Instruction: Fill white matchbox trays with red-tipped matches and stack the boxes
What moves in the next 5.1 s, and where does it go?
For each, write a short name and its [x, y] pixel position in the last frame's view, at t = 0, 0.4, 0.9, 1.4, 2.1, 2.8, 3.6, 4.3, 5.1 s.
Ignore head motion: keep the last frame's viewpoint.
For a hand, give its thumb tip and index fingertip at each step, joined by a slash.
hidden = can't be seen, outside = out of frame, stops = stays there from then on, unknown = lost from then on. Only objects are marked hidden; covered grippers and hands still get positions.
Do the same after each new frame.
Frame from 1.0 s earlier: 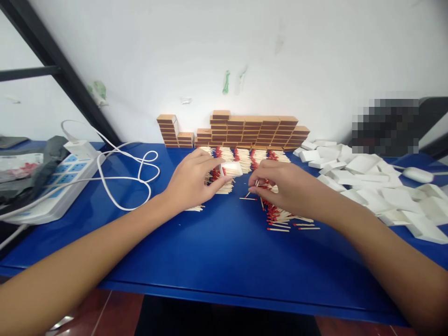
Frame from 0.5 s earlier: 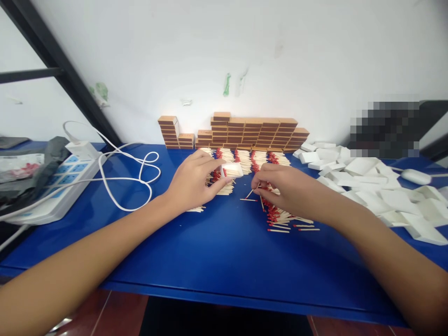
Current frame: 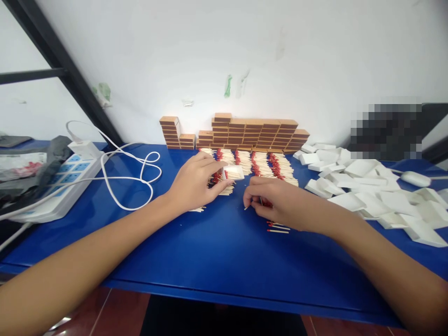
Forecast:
right hand: [255, 205]/[248, 210] [251, 200]/[256, 201] [256, 195]/[256, 200] [255, 189]/[250, 192] [269, 204]/[267, 207] [255, 208]/[259, 213] [247, 202]/[253, 208] stops

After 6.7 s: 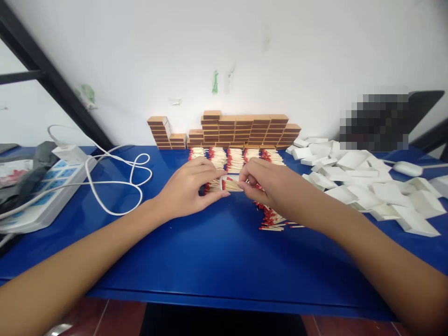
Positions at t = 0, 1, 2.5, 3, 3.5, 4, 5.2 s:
white matchbox tray: [232, 184] [218, 162] [219, 169] [219, 168] [220, 167] [221, 168] [230, 181]
small bunch of red-tipped matches: hidden [216, 192] [212, 201] [212, 201] [213, 203] [213, 203] [231, 178]
left hand: [229, 195]/[229, 174] [219, 172]/[214, 160] [219, 176]/[215, 164] [219, 176]/[215, 165] [220, 177]/[215, 166] [221, 177]/[215, 167] [230, 193]/[229, 176]
right hand: [244, 185]/[247, 187] [220, 199]/[220, 198] [225, 202]/[226, 207] [219, 202]/[217, 199] [218, 202]/[216, 199] [218, 202]/[217, 203] [235, 177]/[237, 179]

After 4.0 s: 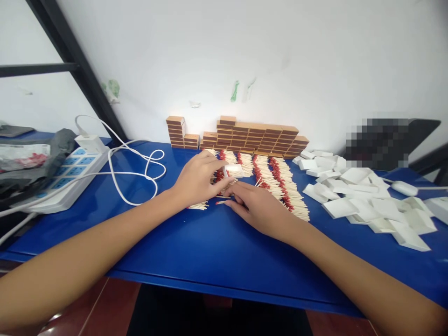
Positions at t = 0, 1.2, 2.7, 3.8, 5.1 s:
white matchbox tray: [234, 171] [243, 183] [233, 169] [232, 170] [241, 183]
small bunch of red-tipped matches: [223, 203] [243, 181] hidden hidden hidden
small bunch of red-tipped matches: hidden hidden [227, 200] [234, 193] [241, 181]
left hand: [234, 179]/[228, 169] [243, 194]/[242, 178] [233, 176]/[229, 165] [234, 178]/[227, 168] [242, 193]/[240, 176]
right hand: [229, 202]/[227, 202] [247, 180]/[248, 182] [238, 201]/[239, 206] [243, 192]/[243, 194] [250, 183]/[252, 187]

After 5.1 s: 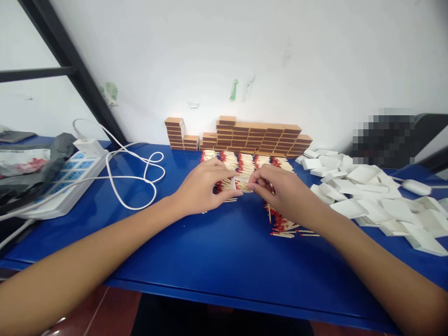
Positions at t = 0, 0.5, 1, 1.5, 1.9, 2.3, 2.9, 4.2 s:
white matchbox tray: [243, 184] [245, 183] [235, 170] [233, 169] [235, 171] [234, 173] [234, 174] [243, 183]
small bunch of red-tipped matches: [230, 200] [230, 200] [230, 200] [227, 203] [231, 204] [228, 206] [232, 208] [243, 180]
left hand: [244, 194]/[242, 177] [246, 195]/[245, 176] [237, 179]/[231, 165] [234, 177]/[229, 164] [237, 180]/[230, 169] [237, 180]/[230, 168] [235, 180]/[231, 169] [246, 195]/[244, 175]
right hand: [252, 184]/[254, 188] [251, 183]/[254, 187] [249, 183]/[251, 187] [238, 204]/[237, 207] [243, 204]/[246, 207] [239, 205]/[241, 208] [239, 202]/[242, 208] [248, 179]/[250, 183]

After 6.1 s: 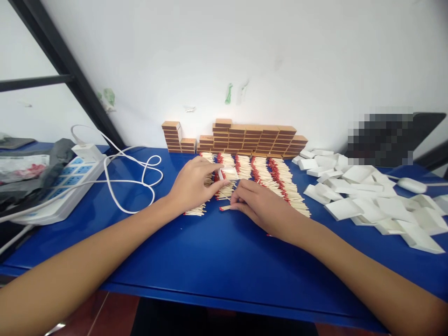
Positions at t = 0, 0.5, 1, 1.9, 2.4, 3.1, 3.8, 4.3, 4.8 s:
white matchbox tray: [228, 174] [233, 180] [234, 181] [231, 173] [233, 174] [238, 181] [241, 182] stops
small bunch of red-tipped matches: [226, 208] [244, 178] [246, 171] [257, 157] [255, 161] [247, 169] [246, 171] stops
left hand: [230, 182]/[225, 168] [233, 188]/[227, 174] [234, 191]/[229, 176] [230, 184]/[225, 167] [231, 183]/[228, 164] [237, 193]/[233, 173] [240, 194]/[236, 175] stops
right hand: [232, 203]/[234, 208] [250, 177]/[252, 180] [253, 172]/[253, 175] [263, 156]/[262, 157] [262, 159]/[259, 161] [256, 168]/[257, 171] [252, 170]/[253, 174] stops

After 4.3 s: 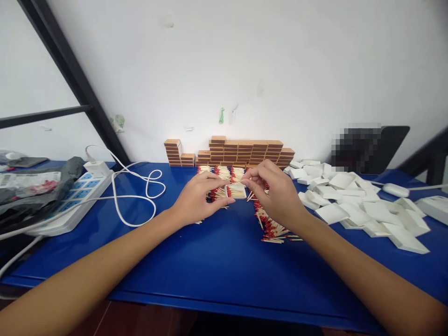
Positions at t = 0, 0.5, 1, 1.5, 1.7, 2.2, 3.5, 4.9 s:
white matchbox tray: [237, 191] [237, 193] [237, 192] [237, 193] [238, 195] [231, 185] [221, 177] [223, 179]
small bunch of red-tipped matches: [239, 181] [240, 183] [238, 185] [236, 190] [235, 192] hidden hidden hidden
left hand: [235, 201]/[232, 183] [234, 204]/[232, 186] [234, 203]/[231, 185] [235, 202]/[232, 187] [234, 203]/[233, 187] [230, 194]/[225, 180] [221, 184]/[216, 171] [223, 187]/[219, 174]
right hand: [245, 178]/[244, 181] [246, 179]/[246, 183] [244, 183]/[244, 186] [241, 188]/[242, 191] [240, 190]/[241, 194] [248, 178]/[250, 184] [231, 206]/[230, 211] [232, 208]/[232, 215]

